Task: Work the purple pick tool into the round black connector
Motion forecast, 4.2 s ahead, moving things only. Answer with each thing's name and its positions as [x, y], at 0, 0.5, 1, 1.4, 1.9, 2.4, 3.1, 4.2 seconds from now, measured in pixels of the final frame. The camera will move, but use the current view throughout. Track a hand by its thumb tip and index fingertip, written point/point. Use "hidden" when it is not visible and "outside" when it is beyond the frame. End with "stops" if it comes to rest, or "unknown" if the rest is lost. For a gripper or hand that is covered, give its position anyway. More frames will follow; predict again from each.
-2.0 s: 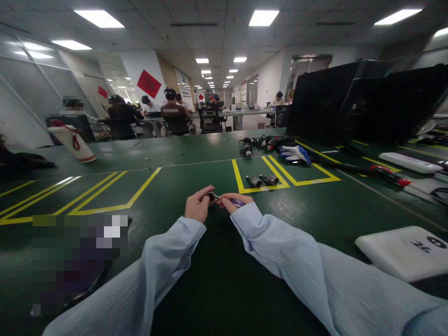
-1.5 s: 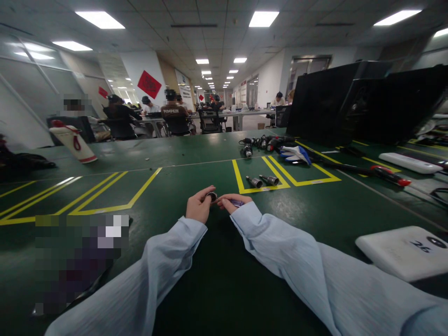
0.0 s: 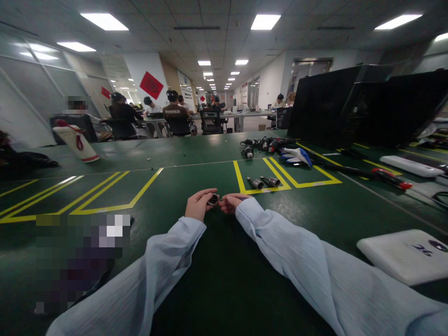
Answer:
round black and metal connector: [214, 200] [214, 199] [214, 198] [215, 198] [223, 222] [226, 237] stops
purple-handled pick tool: [228, 199] [236, 201] [230, 198] [230, 198] [251, 207] [272, 250] [277, 241] [270, 246]
left hand: [213, 194]/[216, 190] [215, 193]/[217, 190] [218, 200]/[218, 189] [217, 200]/[218, 190] [229, 230]/[231, 212] [228, 257]/[244, 243] [223, 258]/[241, 241] [226, 250]/[228, 230]
right hand: [227, 197]/[223, 199] [223, 199]/[222, 201] [228, 196]/[226, 197] [229, 196]/[227, 197] [233, 206]/[232, 212] [240, 247]/[236, 252] [247, 247]/[238, 251] [240, 244]/[242, 263]

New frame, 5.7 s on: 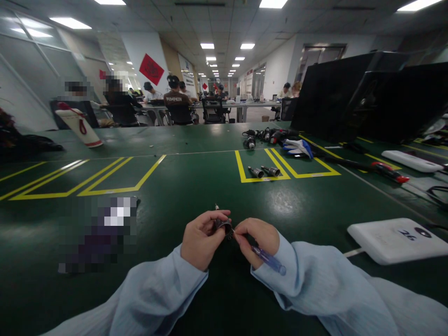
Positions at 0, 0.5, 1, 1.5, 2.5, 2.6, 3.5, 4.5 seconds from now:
round black and metal connector: [225, 227] [218, 221] [222, 219] [222, 217] [225, 224] [225, 224] [217, 216] [225, 219]
purple-handled pick tool: [263, 255] [265, 230] [271, 223] [268, 235] [264, 243] [263, 244] [261, 222] [258, 235]
left hand: [227, 228]/[228, 221] [223, 221]/[219, 214] [226, 227]/[224, 212] [226, 222]/[221, 210] [226, 224]/[225, 220] [226, 224]/[224, 220] [221, 219]/[216, 205] [227, 221]/[223, 212]
right hand: [241, 238]/[237, 243] [241, 229]/[243, 231] [249, 237]/[247, 237] [241, 225]/[238, 227] [239, 229]/[234, 232] [238, 228]/[234, 232] [244, 238]/[236, 240] [236, 223]/[232, 218]

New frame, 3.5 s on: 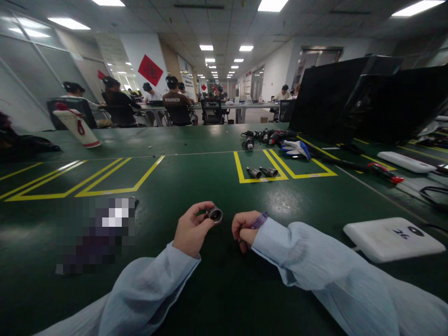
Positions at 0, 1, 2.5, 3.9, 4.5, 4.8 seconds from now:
round black and metal connector: [215, 216] [222, 219] [163, 180] [221, 199] [212, 198] [215, 201]
purple-handled pick tool: [258, 222] [255, 235] [259, 214] [237, 196] [240, 195] [237, 199]
left hand: [219, 219]/[214, 205] [224, 221]/[221, 212] [164, 180]/[160, 177] [224, 204]/[226, 195] [224, 205]/[214, 201] [219, 204]/[216, 200]
right hand: [242, 237]/[234, 239] [233, 223]/[230, 218] [237, 208]/[239, 210] [229, 186]/[230, 189] [235, 183]/[231, 194] [226, 192]/[225, 197]

